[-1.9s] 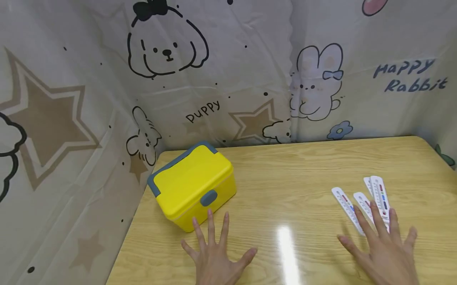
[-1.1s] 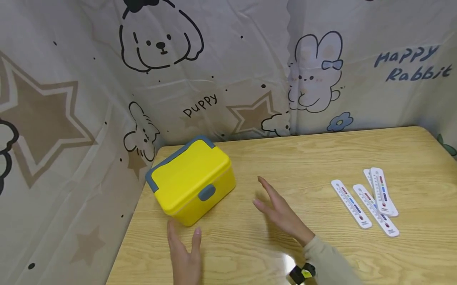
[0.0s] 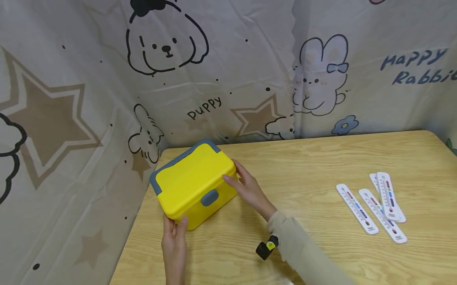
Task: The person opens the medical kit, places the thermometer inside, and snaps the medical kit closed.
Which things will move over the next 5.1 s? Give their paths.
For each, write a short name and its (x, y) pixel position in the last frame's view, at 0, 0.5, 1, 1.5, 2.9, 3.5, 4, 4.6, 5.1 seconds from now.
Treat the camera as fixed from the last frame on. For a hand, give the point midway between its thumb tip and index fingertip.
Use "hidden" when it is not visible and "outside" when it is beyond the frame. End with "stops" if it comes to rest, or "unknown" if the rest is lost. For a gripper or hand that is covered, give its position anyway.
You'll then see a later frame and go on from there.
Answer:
yellow medical kit: (196, 185) (203, 183) (207, 182) (219, 180) (277, 184) (287, 191) stops
left hand: (175, 208) (181, 208) (186, 208) (195, 205) (243, 202) (250, 209) (253, 209) (250, 208) (259, 229)
right hand: (228, 166) (235, 169) (238, 170) (251, 174) (312, 195) (325, 204) (326, 206) (327, 207) (329, 186)

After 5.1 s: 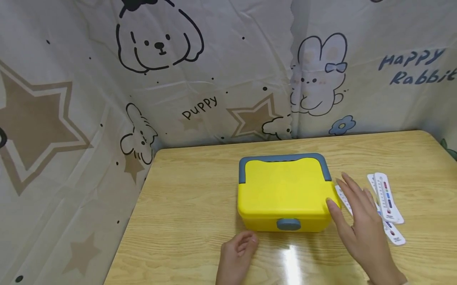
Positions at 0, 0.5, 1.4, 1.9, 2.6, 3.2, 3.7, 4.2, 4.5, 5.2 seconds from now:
left hand: (256, 233) (288, 229) (294, 220) (292, 221) (292, 223) (293, 229) (293, 231) (259, 225) (227, 202) (242, 207)
right hand: (328, 189) (297, 168) (303, 162) (303, 162) unknown

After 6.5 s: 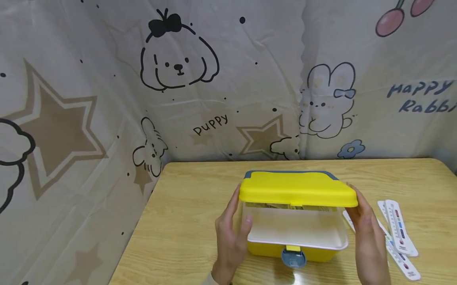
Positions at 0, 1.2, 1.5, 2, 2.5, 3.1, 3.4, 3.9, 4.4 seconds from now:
yellow medical kit: (296, 218) (295, 217) (294, 213) stops
white thermometer: (350, 221) (350, 221) (350, 221) (350, 221) (350, 221) (350, 221) (350, 221) (360, 230) (358, 229)
left hand: (244, 197) (246, 164) (250, 166) (252, 170) (253, 171) (251, 174) (250, 176) (251, 180) (253, 181)
right hand: (353, 194) (330, 172) (327, 172) (320, 175) (320, 180) (329, 184) (353, 207) (362, 232) (358, 233)

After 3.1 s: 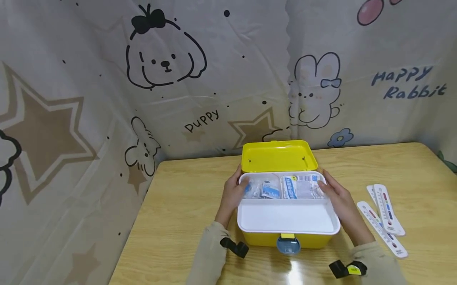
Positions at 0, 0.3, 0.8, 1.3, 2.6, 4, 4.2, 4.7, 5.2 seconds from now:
white thermometer: (344, 210) (344, 210) (350, 215) (348, 215) (345, 197) (322, 194) (319, 195) (304, 203) (289, 214)
right hand: (319, 173) (343, 195) (353, 218) (349, 219) (346, 198) (329, 196) (325, 199) (306, 203) (292, 211)

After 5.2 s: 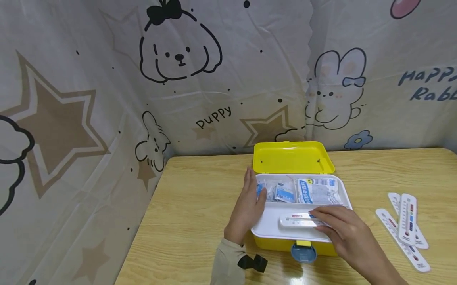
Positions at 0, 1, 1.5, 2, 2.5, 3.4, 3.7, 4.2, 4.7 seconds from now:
white thermometer: (307, 221) (303, 227) (301, 231) (300, 233) (307, 238) stops
right hand: (308, 216) (303, 222) (304, 221) (304, 220) (304, 218) (303, 224) (301, 224) (300, 222) (299, 218)

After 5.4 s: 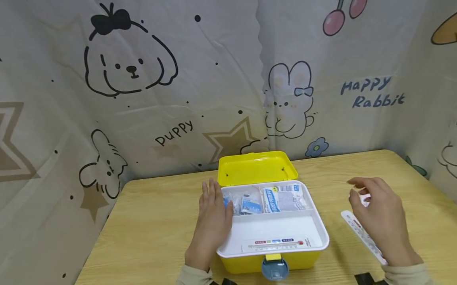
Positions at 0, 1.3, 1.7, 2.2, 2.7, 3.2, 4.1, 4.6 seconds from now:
white thermometer: (364, 197) (364, 205) (341, 201) (270, 242) (264, 247) (260, 255) (260, 254) (263, 257)
right hand: (346, 187) (366, 208) (340, 198) (280, 222) (273, 234) (272, 242) stops

